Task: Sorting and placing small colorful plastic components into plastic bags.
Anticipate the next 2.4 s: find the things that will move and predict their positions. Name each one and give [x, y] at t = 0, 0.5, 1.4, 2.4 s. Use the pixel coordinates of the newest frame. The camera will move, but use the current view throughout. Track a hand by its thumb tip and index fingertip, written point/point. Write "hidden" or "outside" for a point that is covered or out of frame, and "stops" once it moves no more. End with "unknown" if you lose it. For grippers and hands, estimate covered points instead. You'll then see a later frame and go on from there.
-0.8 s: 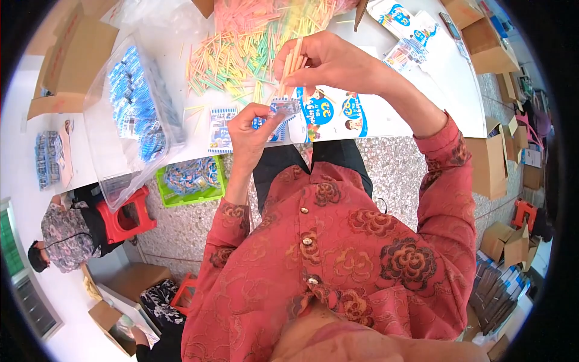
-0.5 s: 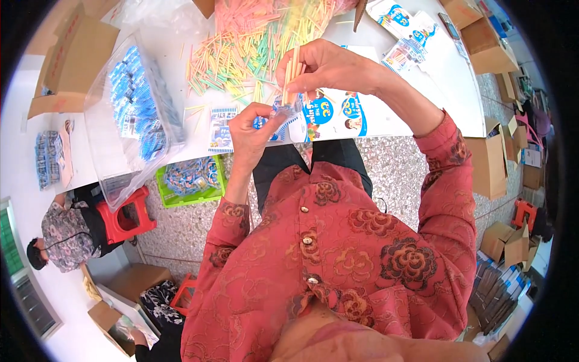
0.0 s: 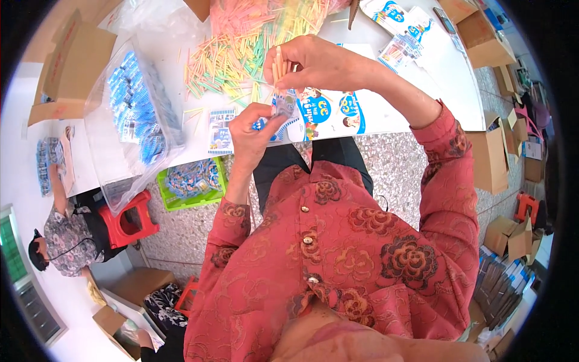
bunch of orange plastic sticks: [280, 71] [279, 65] [281, 86] [267, 90]
small clear bag with blue print: [284, 105] [280, 102] [279, 97] [266, 99]
left hand: [282, 119]/[275, 116] [281, 118]/[275, 116] [280, 111]/[275, 111] [268, 111]/[267, 110]
right hand: [278, 86]/[297, 80] [274, 82]/[274, 77] [273, 74]/[266, 71] [277, 71]/[262, 54]

